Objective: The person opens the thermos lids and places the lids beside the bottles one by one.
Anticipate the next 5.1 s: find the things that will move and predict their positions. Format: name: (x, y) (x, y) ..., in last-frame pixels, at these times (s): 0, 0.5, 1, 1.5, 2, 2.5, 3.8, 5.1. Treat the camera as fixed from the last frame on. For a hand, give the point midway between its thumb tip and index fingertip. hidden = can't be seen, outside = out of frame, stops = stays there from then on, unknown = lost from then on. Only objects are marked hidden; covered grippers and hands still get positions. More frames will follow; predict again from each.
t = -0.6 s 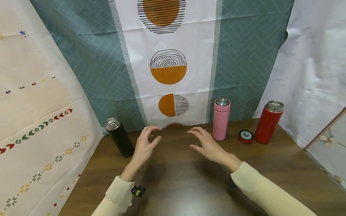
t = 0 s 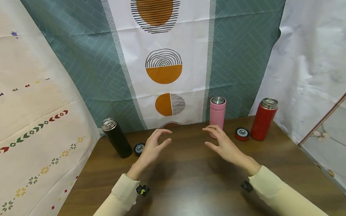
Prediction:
left hand: (170, 136) (174, 139) (176, 136) (178, 133) (182, 129) (191, 124) (212, 109) (213, 110)
right hand: (202, 137) (208, 135) (211, 133) (213, 131) (219, 125) (225, 118) (229, 106) (225, 104)

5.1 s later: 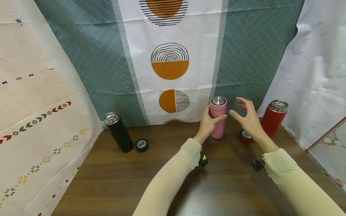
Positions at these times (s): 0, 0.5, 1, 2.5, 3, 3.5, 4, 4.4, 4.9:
pink thermos bottle: (218, 124) (212, 127) (202, 132) (184, 154) (185, 156) (185, 158) stops
pink thermos lid: (218, 103) (212, 105) (202, 111) (182, 131) (184, 135) stops
left hand: (219, 109) (212, 111) (203, 117) (185, 137) (186, 140) (188, 144) stops
right hand: (232, 104) (225, 104) (210, 108) (179, 130) (180, 136) stops

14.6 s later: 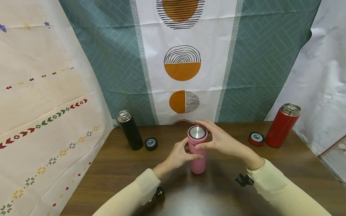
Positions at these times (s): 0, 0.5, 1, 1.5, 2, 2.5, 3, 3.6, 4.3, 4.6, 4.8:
pink thermos bottle: (198, 158) (198, 158) (197, 159) (198, 158) (198, 158) (198, 156) (190, 149) (186, 143) (173, 134) (163, 131) (153, 130)
pink thermos lid: (197, 135) (197, 135) (197, 135) (197, 135) (200, 131) (203, 125) (207, 121) (209, 123) (204, 123) (199, 126) (195, 126)
left hand: (199, 146) (199, 146) (199, 146) (199, 146) (199, 145) (198, 146) (190, 140) (185, 135) (171, 127) (160, 124) (151, 123)
right hand: (193, 135) (192, 135) (192, 136) (192, 136) (195, 132) (197, 127) (200, 122) (204, 123) (200, 123) (197, 127) (192, 128)

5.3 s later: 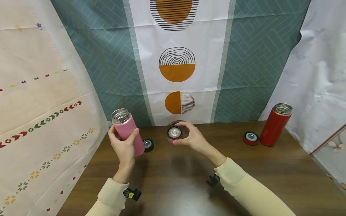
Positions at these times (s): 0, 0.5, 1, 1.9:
pink thermos bottle: (129, 133) (114, 140) (111, 147) (114, 150)
pink thermos lid: (175, 134) (155, 146) (142, 156) (140, 162)
left hand: (125, 126) (110, 133) (107, 140) (111, 144)
right hand: (172, 134) (152, 147) (140, 157) (139, 164)

